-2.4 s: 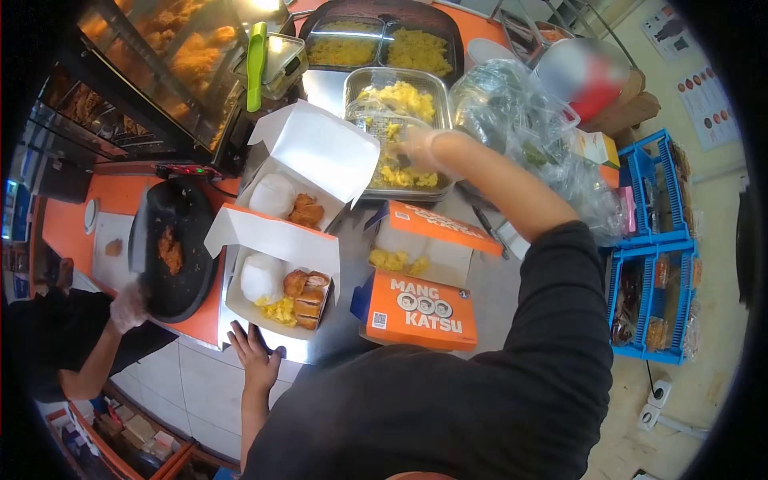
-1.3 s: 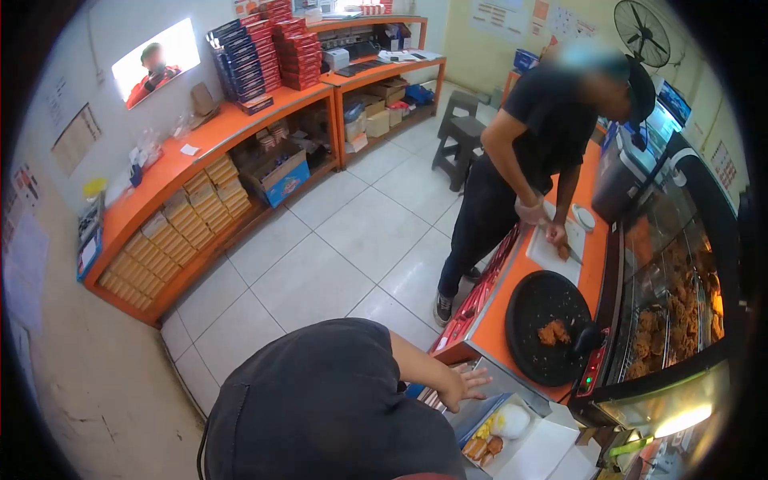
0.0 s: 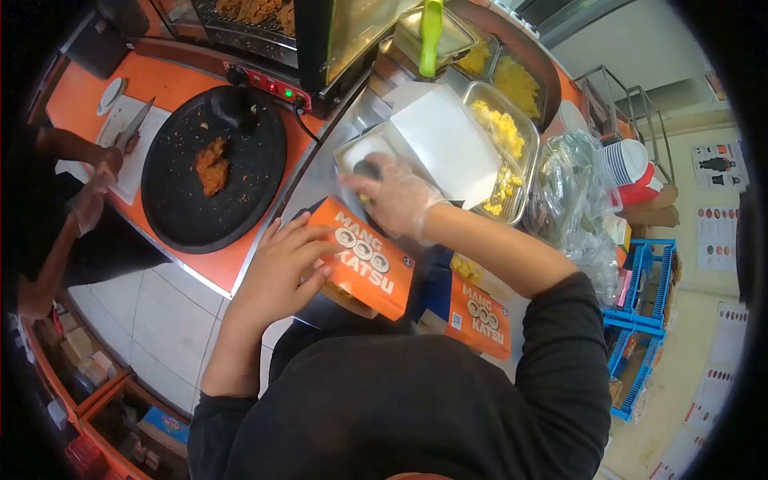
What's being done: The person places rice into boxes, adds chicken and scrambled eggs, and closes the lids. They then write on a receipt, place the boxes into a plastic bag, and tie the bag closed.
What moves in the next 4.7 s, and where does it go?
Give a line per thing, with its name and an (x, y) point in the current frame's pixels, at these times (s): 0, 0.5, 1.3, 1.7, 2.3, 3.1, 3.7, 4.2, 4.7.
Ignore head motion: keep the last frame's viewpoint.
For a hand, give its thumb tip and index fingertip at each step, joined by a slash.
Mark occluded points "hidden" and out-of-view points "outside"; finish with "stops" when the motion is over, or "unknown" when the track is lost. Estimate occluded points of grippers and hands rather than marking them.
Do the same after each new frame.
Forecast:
meal box with white inner lid: (402, 156) (419, 174) (402, 163) stops
orange Mang Katsu meal box: (470, 318) (470, 318) (470, 318) (470, 318) (470, 318) (483, 321) (489, 314) stops
serving spoon: (366, 172) (518, 144) hidden hidden hidden hidden hidden hidden hidden
left hand: (325, 270)/(333, 251) (396, 190)/(412, 170) (494, 224)/(492, 207) (497, 207)/(495, 204) (467, 350)/(464, 341) (401, 396)/(409, 378) (341, 432)/(332, 419) (343, 425)/(335, 413) (312, 453)/(307, 448)
right hand: (380, 202)/(350, 180) (515, 168)/(506, 147) (507, 137)/(511, 129) (508, 139)/(507, 142) (534, 196)/(526, 179) (503, 320)/(493, 314) (587, 213)/(583, 203) (580, 185)/(580, 179) (631, 273)/(634, 263)

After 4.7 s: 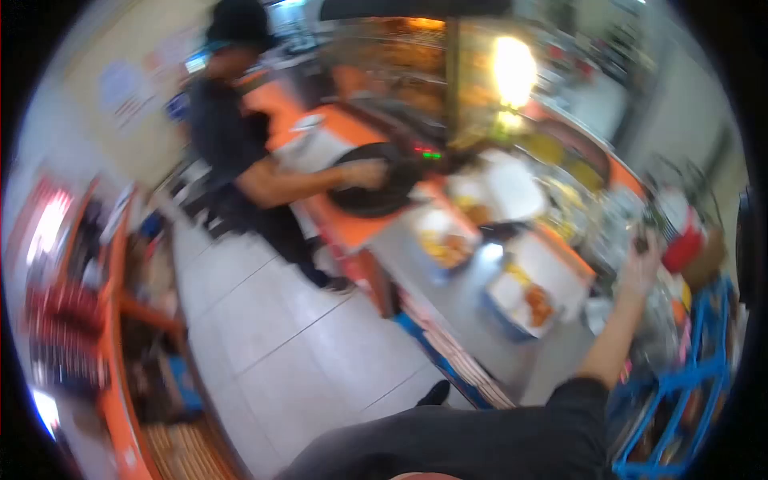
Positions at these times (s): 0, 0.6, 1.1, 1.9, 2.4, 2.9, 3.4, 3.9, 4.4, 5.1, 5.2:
dark green nori sheets: (641, 242) (292, 376) (233, 376) (189, 394) (167, 403) (165, 402) (172, 401) (168, 403) (168, 406) (196, 395) (202, 392)
left hand: (310, 444)/(309, 441) outside outside outside outside outside unknown
right hand: (642, 234)/(642, 227) (298, 375)/(295, 369) (230, 376)/(233, 371) (174, 390)/(176, 386) (164, 400)/(166, 397) (161, 400)/(164, 397) (168, 399)/(170, 396) (165, 401)/(167, 398) (164, 404)/(167, 400) (194, 394)/(196, 389) (201, 391)/(202, 386)

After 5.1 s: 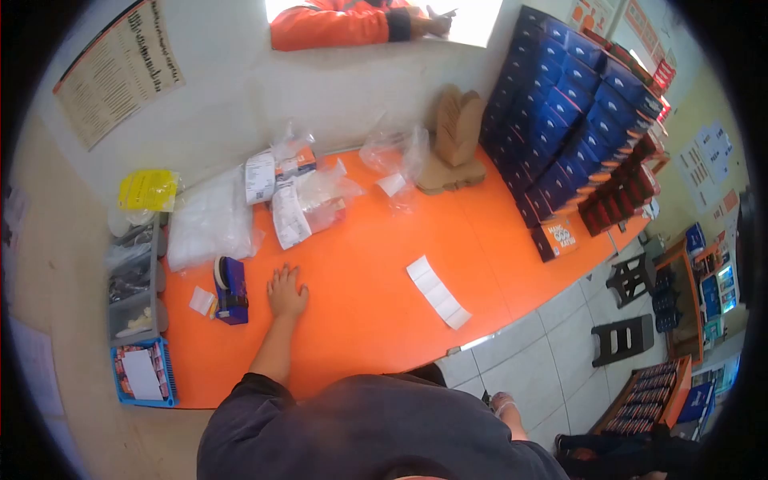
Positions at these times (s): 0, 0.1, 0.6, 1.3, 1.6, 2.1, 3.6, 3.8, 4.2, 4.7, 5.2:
dark green nori sheets: (486, 397) (487, 402) (513, 377) (534, 364) (540, 356) (544, 355) (560, 236) (536, 238) (546, 244) (541, 240) (554, 268)
bagged blue and orange meal box: (283, 163) (283, 163) (283, 163) (283, 163) (283, 163) (287, 162) (302, 149) (335, 95) (374, 89) (372, 71) hidden
bagged pale food carton with receipt: (310, 204) (310, 204) (310, 204) (310, 204) (310, 204) (310, 204) (310, 204) (310, 204) (310, 204) (310, 204) (316, 220)
left hand: (304, 288)/(294, 267) (304, 287)/(294, 267) (435, 321)/(437, 291) (438, 182)/(436, 175) (327, 168)/(312, 152) (305, 204)/(301, 193) (286, 115)/(281, 109) (326, 20)/(312, 28) (370, 6)/(362, 15) (373, 5)/(362, 2) (307, 231)/(322, 227)
right hand: (491, 401)/(494, 400) (491, 408)/(494, 405) (520, 379)/(519, 379) (539, 372)/(540, 372) (544, 361)/(545, 362) (549, 359)/(550, 359) (569, 241)/(571, 233) (546, 245)/(551, 235) (553, 249)/(556, 245) (548, 246)/(550, 240) (561, 277)/(564, 277)

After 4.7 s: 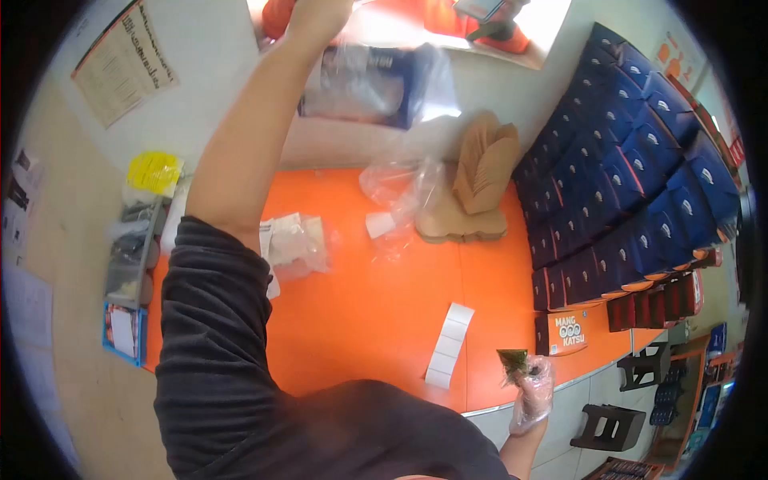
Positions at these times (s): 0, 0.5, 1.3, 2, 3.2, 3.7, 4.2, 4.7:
dark green nori sheets: (514, 362) (513, 400) outside hidden hidden hidden hidden hidden
left hand: (347, 0)/outside (264, 263)/(283, 260) outside unknown
right hand: (517, 374)/(525, 367) (513, 415)/(521, 412) outside unknown

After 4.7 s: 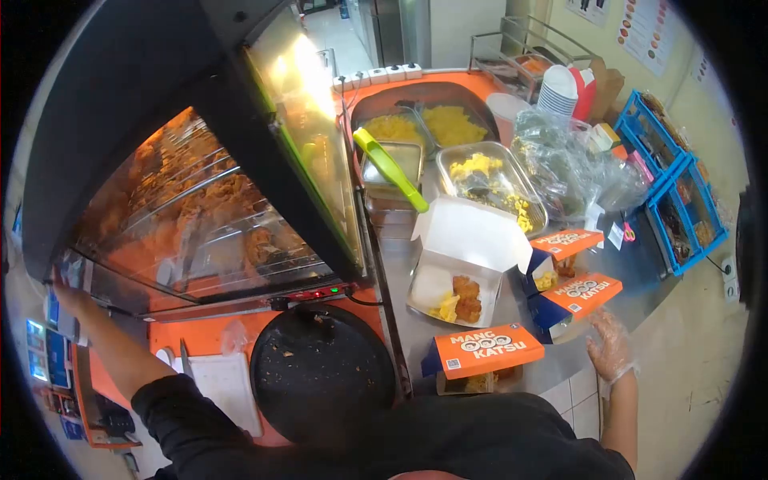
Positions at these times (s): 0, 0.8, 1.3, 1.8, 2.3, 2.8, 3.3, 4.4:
long printed receipt: hidden (50, 284) outside (640, 323) (636, 281) (617, 268) (625, 290) (568, 311)
left hand: (69, 225)/(59, 231) (76, 299)/(45, 297) outside (620, 308)/(593, 258) (620, 294)/(604, 250) (605, 284)/(582, 242) (609, 304)/(592, 265) (561, 324)/(548, 290)
right hand: (591, 346)/(593, 321) (580, 340)/(576, 319) (613, 380)/(618, 360) (644, 261)/(641, 247) (561, 149)/(556, 137) (559, 149)/(553, 140) (604, 159)/(596, 152) (596, 127)/(589, 119)

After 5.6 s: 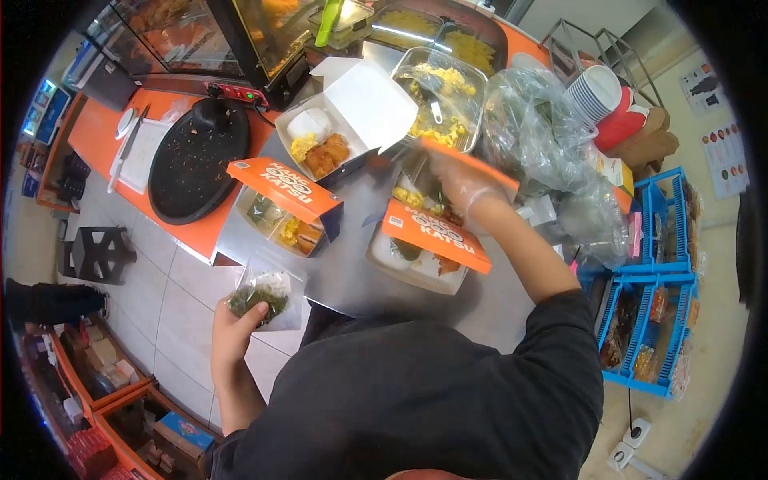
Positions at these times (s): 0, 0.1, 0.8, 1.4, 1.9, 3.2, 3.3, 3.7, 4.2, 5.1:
orange Mang Katsu meal box: (426, 250) (426, 250) (426, 250) (426, 250) (427, 249) (564, 307) (564, 307) (564, 307) (564, 307) hidden
long printed receipt: (276, 300) (274, 301) (220, 250) (222, 72) (328, 109) (358, 252) (405, 240) (382, 260) (371, 305) (613, 350)
small clear bag of seaweed flakes: (258, 299) (250, 300) (219, 217) (557, 90) (551, 119) (551, 119) (551, 119) (551, 119) (551, 119) hidden
brown sauce packet: hidden hidden hidden hidden hidden (714, 247) (680, 284) (531, 301) (528, 302) hidden
bunch of brown sauce packets: hidden hidden hidden hidden hidden hidden hidden (705, 269) (700, 246) (602, 310)
left hand: (263, 304)/(265, 291) (255, 304)/(258, 293) (195, 208)/(215, 204) (196, 67)/(196, 52) (318, 125)/(325, 120) (291, 253)/(292, 209) (348, 252)/(341, 204) (329, 263)/(327, 226) (309, 313)/(302, 267) (579, 282)/(603, 272)
right hand: (440, 194)/(442, 174) (439, 196)/(441, 177) (218, 202)/(222, 179) (561, 106)/(572, 102) (453, 287)/(463, 276) (724, 262)/(722, 253) (698, 303)/(695, 292) (571, 308)/(568, 299) (706, 249)/(704, 251) (633, 284)/(643, 258)

